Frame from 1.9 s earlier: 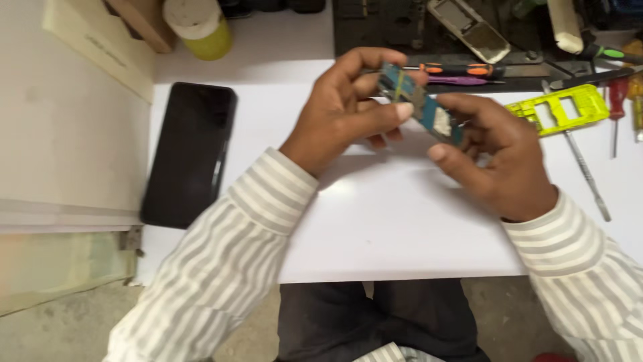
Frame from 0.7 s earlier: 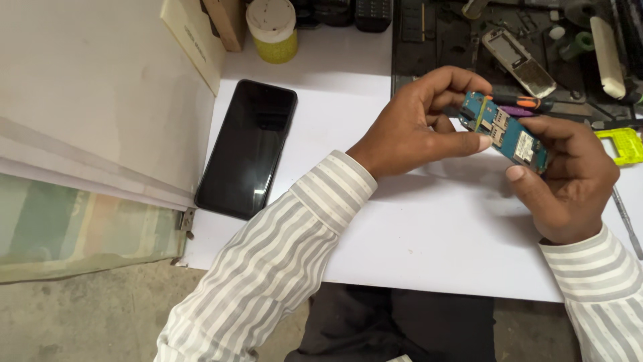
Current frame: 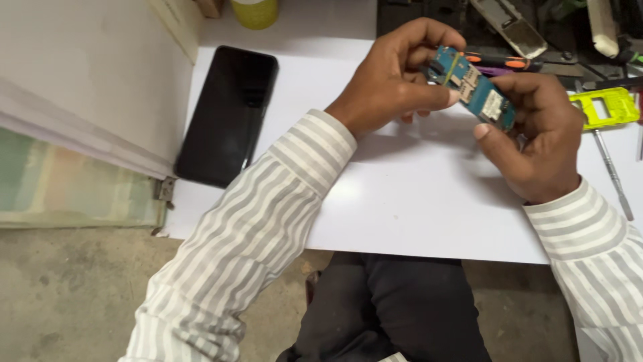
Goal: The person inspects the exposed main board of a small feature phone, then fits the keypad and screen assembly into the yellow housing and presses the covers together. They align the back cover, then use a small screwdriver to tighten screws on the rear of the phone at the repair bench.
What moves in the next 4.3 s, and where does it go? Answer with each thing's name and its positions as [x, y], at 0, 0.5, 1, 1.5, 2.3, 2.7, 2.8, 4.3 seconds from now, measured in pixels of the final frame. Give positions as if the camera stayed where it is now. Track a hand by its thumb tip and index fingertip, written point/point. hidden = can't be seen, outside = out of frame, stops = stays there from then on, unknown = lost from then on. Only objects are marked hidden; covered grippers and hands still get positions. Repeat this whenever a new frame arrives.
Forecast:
blue phone main board with screen: [472, 88] [454, 94] [444, 91] [436, 114] [431, 100] [433, 128] [436, 132] [437, 152]
yellow-green rubber band: [451, 68] [423, 83] [405, 94] [399, 123] [423, 80] [433, 105] [440, 108] [461, 117]
left hand: [447, 101]/[457, 50] [437, 117]/[446, 62] [418, 110]/[435, 58] [422, 126]/[427, 86] [430, 95]/[440, 66] [431, 115]/[447, 108] [434, 120]/[449, 115] [442, 149]/[447, 145]
right hand: [480, 128]/[501, 91] [460, 132]/[481, 83] [456, 129]/[472, 70] [455, 149]/[467, 93] [432, 169]/[438, 124] [463, 120]/[469, 99] [462, 122]/[468, 101] [484, 111]/[490, 108]

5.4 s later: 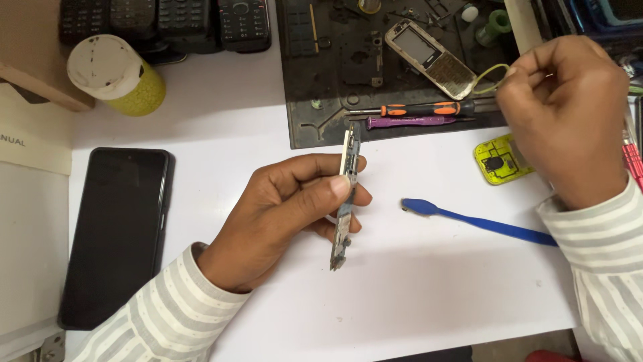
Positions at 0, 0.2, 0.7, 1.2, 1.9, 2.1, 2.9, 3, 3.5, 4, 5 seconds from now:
blue phone main board with screen: [345, 198] [345, 195] [347, 192] [343, 192] [337, 189] [335, 186] [333, 186] [333, 185] [331, 182] [336, 179] [351, 184]
yellow phone housing: [502, 159] [502, 159] [502, 159] [502, 159] [502, 159] [502, 159] [502, 159] [502, 159] [447, 235] [402, 244] [402, 244]
cream phone front cover with keypad: [431, 59] [431, 59] [426, 52] [449, 29] [453, 75] stops
blue toothbrush: [478, 222] [478, 222] [478, 222] [478, 222] [485, 220] [510, 166] [560, 111] stops
yellow-green rubber band: [490, 78] [478, 86] hidden hidden hidden hidden hidden hidden hidden hidden hidden
left hand: [336, 184]/[362, 168] [338, 180]/[361, 165] [339, 180]/[360, 161] [340, 183]/[354, 164] [333, 180]/[347, 162] [332, 176]/[344, 157] [328, 173]/[343, 156] [328, 174]/[343, 155] [325, 173]/[342, 153] [315, 173]/[356, 145] [341, 183]/[357, 146]
right hand: [513, 72]/[522, 85] [518, 64]/[520, 63] [430, 76]/[454, 40] [450, 62]/[466, 22] [492, 233]/[496, 213] [547, 145]/[553, 129] [563, 137]/[553, 107] [544, 176]/[521, 135] [452, 266]/[429, 203] [415, 206]/[412, 172] [439, 253]/[438, 205]

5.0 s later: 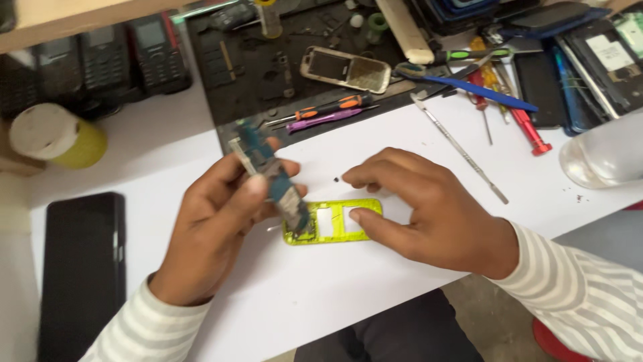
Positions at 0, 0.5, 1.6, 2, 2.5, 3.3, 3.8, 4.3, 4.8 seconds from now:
blue phone main board with screen: [269, 178] [309, 164] [376, 177] [366, 212] [359, 215] [354, 216] [352, 217] [334, 205] [329, 177]
yellow phone housing: [333, 221] [333, 221] [332, 220] [336, 231] [333, 232] [333, 225] [332, 226] [334, 206] [330, 179]
left hand: [252, 177]/[273, 147] [304, 160]/[295, 150] [303, 251]/[298, 159] [296, 244]/[301, 162] [299, 246]/[303, 167] [298, 244]/[301, 169] [300, 242]/[302, 171] [294, 227]/[294, 152] [291, 194]/[299, 167]
right hand: [356, 220]/[346, 179] [345, 211]/[334, 184] [405, 214]/[389, 160] [401, 241]/[375, 193] [395, 241]/[367, 193] [390, 245]/[367, 196] [390, 248]/[369, 230] [357, 230]/[335, 170] [339, 198]/[326, 150]

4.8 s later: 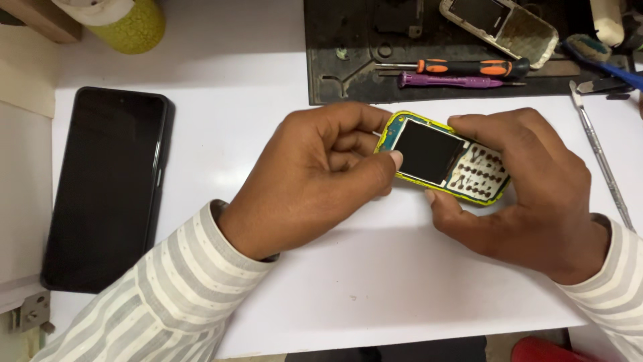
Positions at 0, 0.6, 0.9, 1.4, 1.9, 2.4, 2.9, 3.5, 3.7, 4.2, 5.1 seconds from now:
blue phone main board with screen: [444, 159] [439, 170] [449, 167] [451, 171] [431, 153] [430, 159] [433, 183] [425, 198] [431, 199] stops
yellow phone housing: [443, 161] [438, 170] [449, 169] [451, 173] [431, 155] [430, 161] [433, 184] [425, 199] [431, 200] stops
cream phone front cover with keypad: [499, 26] [499, 26] [499, 26] [499, 26] [499, 26] [499, 26] [499, 26] [487, 25] [487, 25] [538, 34] [478, 72]
left hand: [396, 166]/[406, 133] [390, 166]/[399, 154] [389, 160]/[399, 149] [391, 163]/[398, 154] [369, 143]/[378, 135] [377, 143]/[382, 114] [392, 215]/[400, 152] [379, 223]/[382, 165] [393, 225]/[386, 142] [399, 158]/[386, 121] [389, 161]/[388, 166]
right hand: [435, 186]/[457, 121] [430, 202]/[449, 135] [463, 179]/[448, 141] [455, 177]/[445, 161] [481, 150]/[444, 141] [476, 151]/[441, 143] [471, 141]/[457, 135] [502, 22]/[524, 22] [496, 29]/[514, 28] [532, 1]/[524, 16] [504, 58]/[492, 57]

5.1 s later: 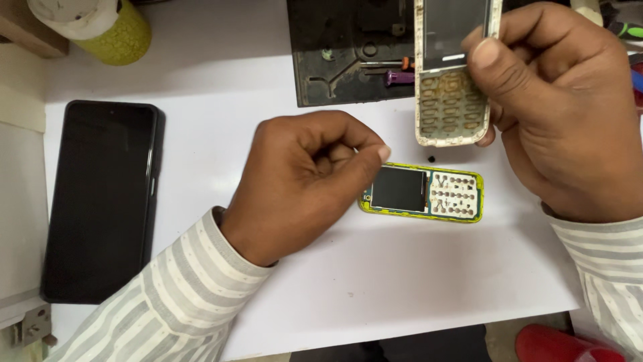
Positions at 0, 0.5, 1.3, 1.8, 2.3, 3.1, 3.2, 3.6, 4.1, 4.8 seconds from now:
blue phone main board with screen: [423, 191] [423, 191] [423, 191] [421, 188] [427, 185] stops
yellow phone housing: [423, 192] [423, 192] [423, 192] [421, 189] [427, 186] [429, 175] [430, 177] [428, 189] [431, 189] [428, 184]
cream phone front cover with keypad: [455, 62] [524, 53] [522, 102] [492, 130] [490, 121] stops
left hand: [378, 155]/[378, 161] [292, 68]/[267, 47] [365, 220]/[388, 103] [363, 208]/[387, 105] [370, 214]/[395, 116] [388, 209]/[424, 149] [389, 209]/[425, 150] [390, 212]/[421, 148] [384, 208]/[414, 141] [377, 208]/[400, 136]
right hand: [484, 49]/[473, 49] [556, 5]/[525, 33] [554, 120]/[502, 83] [477, 161]/[495, 94] [458, 202]/[462, 131] [397, 211]/[425, 166] [398, 207]/[430, 175] [430, 153]/[435, 175] [431, 150]/[421, 153] [438, 151]/[429, 156]

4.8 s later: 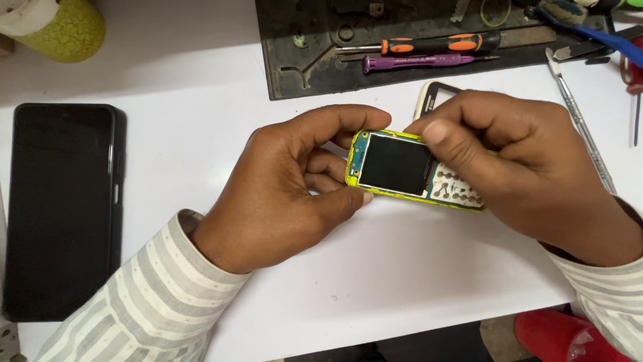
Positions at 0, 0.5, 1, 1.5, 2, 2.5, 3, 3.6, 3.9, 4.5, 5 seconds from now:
blue phone main board with screen: [418, 171] [421, 171] [395, 143] [375, 149] [381, 135] [381, 136] [379, 139] [392, 117] [380, 138] [390, 146] [391, 174]
yellow phone housing: [417, 172] [420, 172] [395, 144] [375, 150] [381, 136] [381, 137] [379, 140] [392, 118] [380, 139] [390, 147] [391, 175]
left hand: [365, 199]/[387, 123] [367, 200]/[389, 125] [345, 162]/[356, 85] [365, 116]/[344, 97] [363, 113]/[347, 80] [341, 90]/[350, 92] [341, 94]/[350, 93] [336, 98]/[345, 53] [375, 126]/[342, 95] [326, 84]/[332, 140] [386, 186]/[360, 128]
right hand: [427, 136]/[419, 143] [430, 129]/[421, 142] [435, 141]/[404, 131] [414, 159]/[387, 137] [420, 146]/[389, 128] [419, 149]/[388, 128] [419, 152]/[391, 127] [434, 130]/[402, 108] [423, 151]/[394, 129] [427, 143]/[419, 103] [487, 144]/[500, 75]

